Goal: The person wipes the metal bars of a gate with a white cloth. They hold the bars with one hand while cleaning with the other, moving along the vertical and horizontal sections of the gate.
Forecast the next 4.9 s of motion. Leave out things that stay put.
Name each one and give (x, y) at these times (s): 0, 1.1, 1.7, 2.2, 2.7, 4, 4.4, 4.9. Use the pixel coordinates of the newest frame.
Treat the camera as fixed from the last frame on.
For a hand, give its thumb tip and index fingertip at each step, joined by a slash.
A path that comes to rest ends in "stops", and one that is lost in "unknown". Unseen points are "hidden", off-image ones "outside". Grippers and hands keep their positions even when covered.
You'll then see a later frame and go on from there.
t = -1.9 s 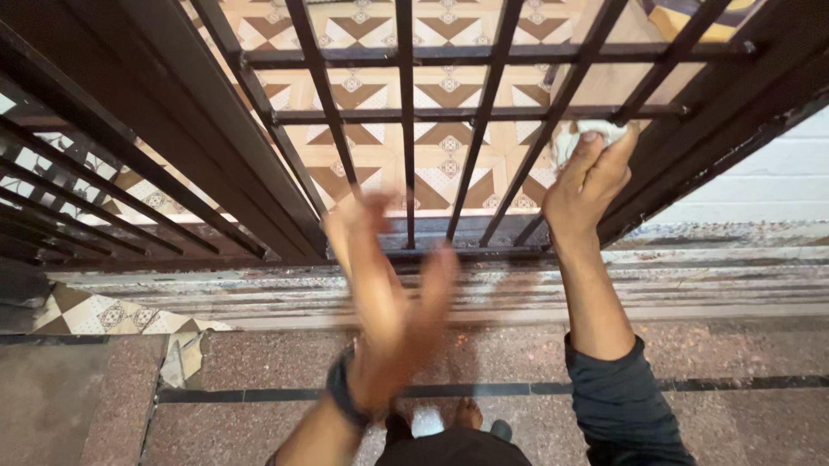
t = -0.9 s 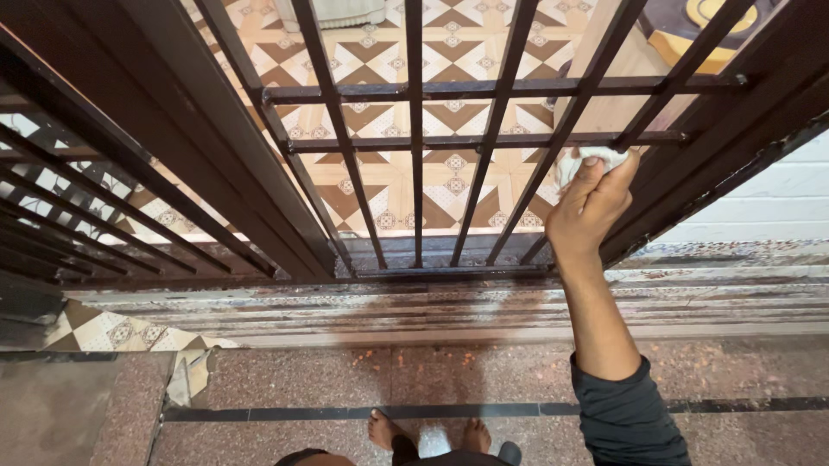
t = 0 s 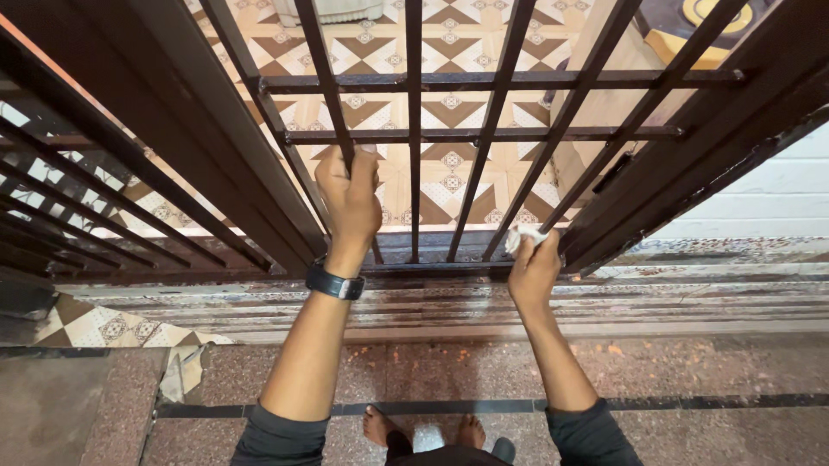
white cloth: (525, 238) (509, 199) (484, 252) (520, 182) (483, 251) (441, 239) (455, 196) (448, 231)
right hand: (530, 236)/(532, 230) (514, 193)/(506, 190) (484, 246)/(492, 238) (523, 169)/(519, 165) (486, 252)/(493, 238) (448, 236)/(450, 230) (464, 189)/(460, 181) (455, 223)/(455, 227)

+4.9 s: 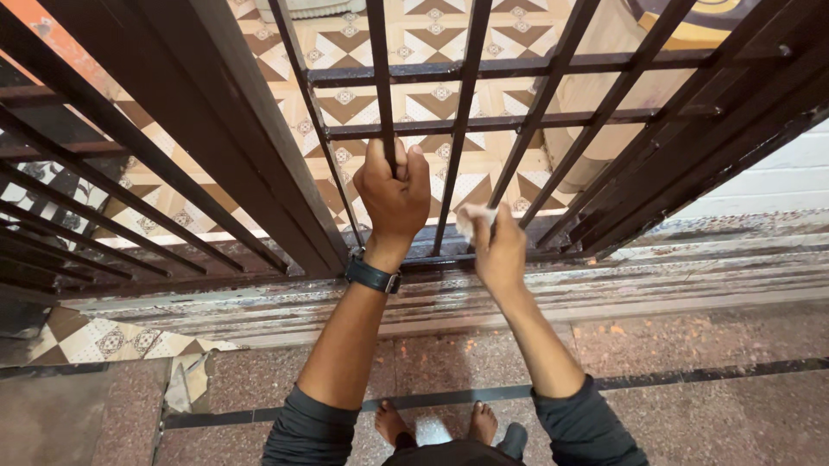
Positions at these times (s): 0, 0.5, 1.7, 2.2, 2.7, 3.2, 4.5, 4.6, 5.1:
white cloth: (474, 220) (475, 257) (432, 233) (436, 200) (454, 265) (500, 275) (304, 177) (301, 152) (342, 211)
left hand: (414, 144)/(401, 169) (415, 144)/(400, 170) (416, 145)/(399, 168) (395, 157)/(401, 169) (394, 156)/(399, 167) (479, 282)/(448, 239) (319, 186)/(312, 183) (315, 161)/(294, 141) (357, 215)/(345, 192)
right hand: (481, 211)/(481, 215) (481, 255)/(481, 240) (433, 229)/(432, 221) (441, 193)/(441, 186) (455, 261)/(453, 253) (505, 262)/(496, 261) (599, 148)/(584, 181) (602, 149)/(586, 182) (604, 140)/(586, 172)

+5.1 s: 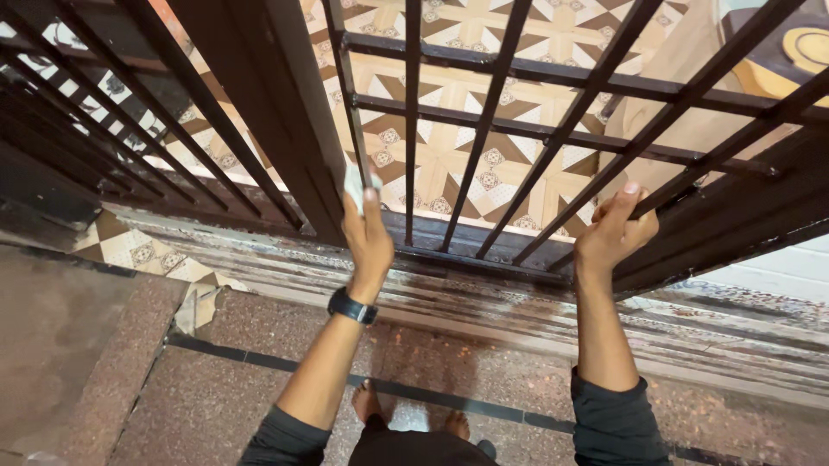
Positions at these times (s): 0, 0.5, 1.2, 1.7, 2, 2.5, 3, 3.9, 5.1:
white cloth: (358, 184) (341, 208) (355, 95) (359, 78) (369, 94) (364, 65) (378, 78) (401, 128) (462, 78)
left hand: (369, 192)/(366, 167) (348, 196)/(332, 194) (331, 93)/(337, 54) (364, 75)/(343, 31) (375, 90)/(356, 50) (373, 86)/(362, 41) (379, 98)/(379, 56) (408, 143)/(394, 106) (447, 106)/(464, 65)
right hand: (637, 184)/(610, 212) (633, 183)/(611, 215) (642, 198)/(616, 223) (647, 204)/(620, 224) (647, 202)/(622, 224) (639, 202)/(617, 223) stops

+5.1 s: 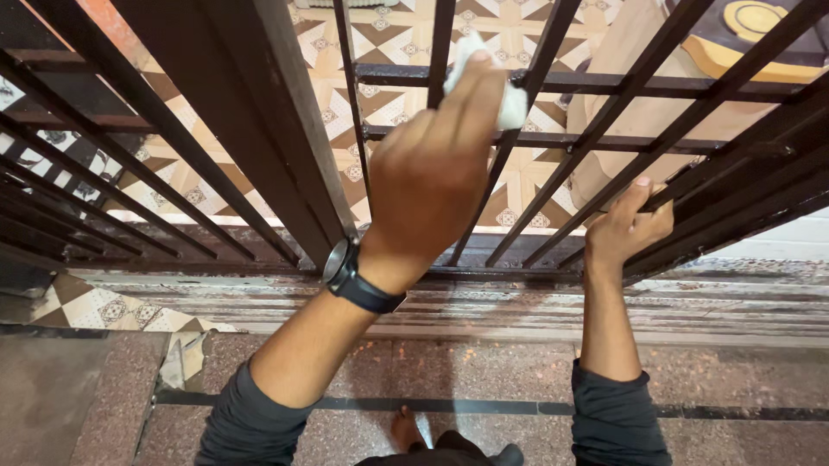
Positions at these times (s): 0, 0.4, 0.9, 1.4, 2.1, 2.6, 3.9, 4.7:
white cloth: (484, 83) (496, 114) (341, 94) (370, 44) (381, 189) (383, 139) (394, 219) (389, 98)
left hand: (469, 114)/(488, 69) (496, 143)/(508, 111) (349, 123)/(303, 65) (363, 82)/(335, 22) (385, 205)/(363, 176) (392, 133)/(393, 126) (405, 221)/(402, 208) (376, 110)/(356, 44)
right hand: (647, 180)/(627, 205) (647, 177)/(625, 202) (651, 176)/(628, 199) (651, 177)/(628, 198) (654, 177)/(632, 199) (656, 175)/(635, 196) stops

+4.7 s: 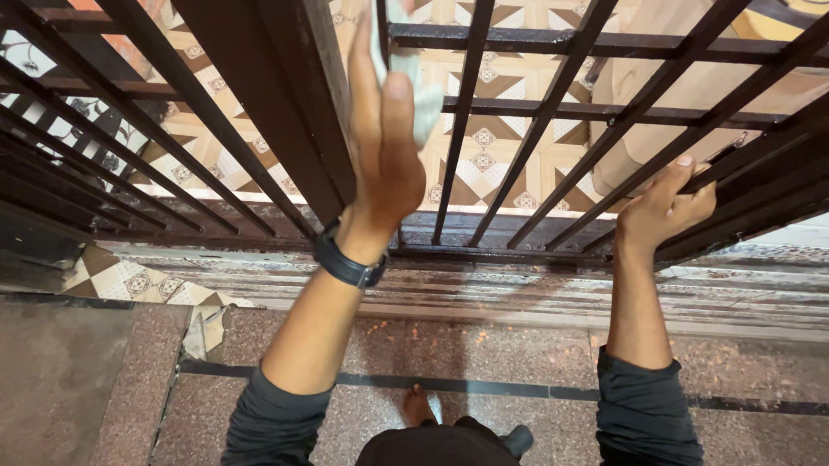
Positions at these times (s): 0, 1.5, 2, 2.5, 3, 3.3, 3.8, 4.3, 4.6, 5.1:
white cloth: (405, 71) (468, 142) (460, 166) (441, 227) (438, 248) (490, 215) (536, 146) (493, 211) (484, 228) (495, 218)
left hand: (392, 84)/(371, 13) (502, 139)/(479, 149) (489, 156)/(471, 170) (462, 223)/(447, 222) (444, 260)/(438, 243) (502, 222)/(493, 199) (569, 149)/(551, 143) (513, 206)/(502, 211) (499, 224)/(486, 219) (493, 219)/(491, 200)

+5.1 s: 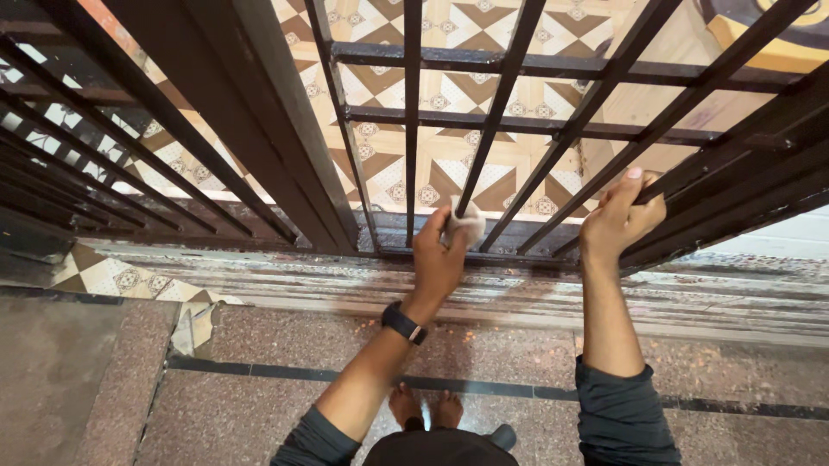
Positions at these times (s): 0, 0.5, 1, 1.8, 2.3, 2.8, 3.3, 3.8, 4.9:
white cloth: (466, 224) (485, 166) (454, 241) (466, 261) (588, 234) (553, 209) (522, 177) (511, 202) (534, 164)
left hand: (464, 225)/(463, 207) (492, 157)/(479, 141) (459, 238)/(448, 222) (460, 261)/(459, 250) (388, 185)/(334, 153) (390, 136)/(372, 123) (383, 133)/(360, 117) (386, 130)/(360, 119) (385, 140)/(363, 117)
right hand: (639, 171)/(620, 200) (636, 171)/(615, 195) (631, 170)/(614, 196) (459, 283)/(486, 260) (582, 242)/(591, 252) (589, 215)/(572, 190) (536, 167)/(542, 156) (520, 194)/(525, 184) (546, 149)/(549, 151)

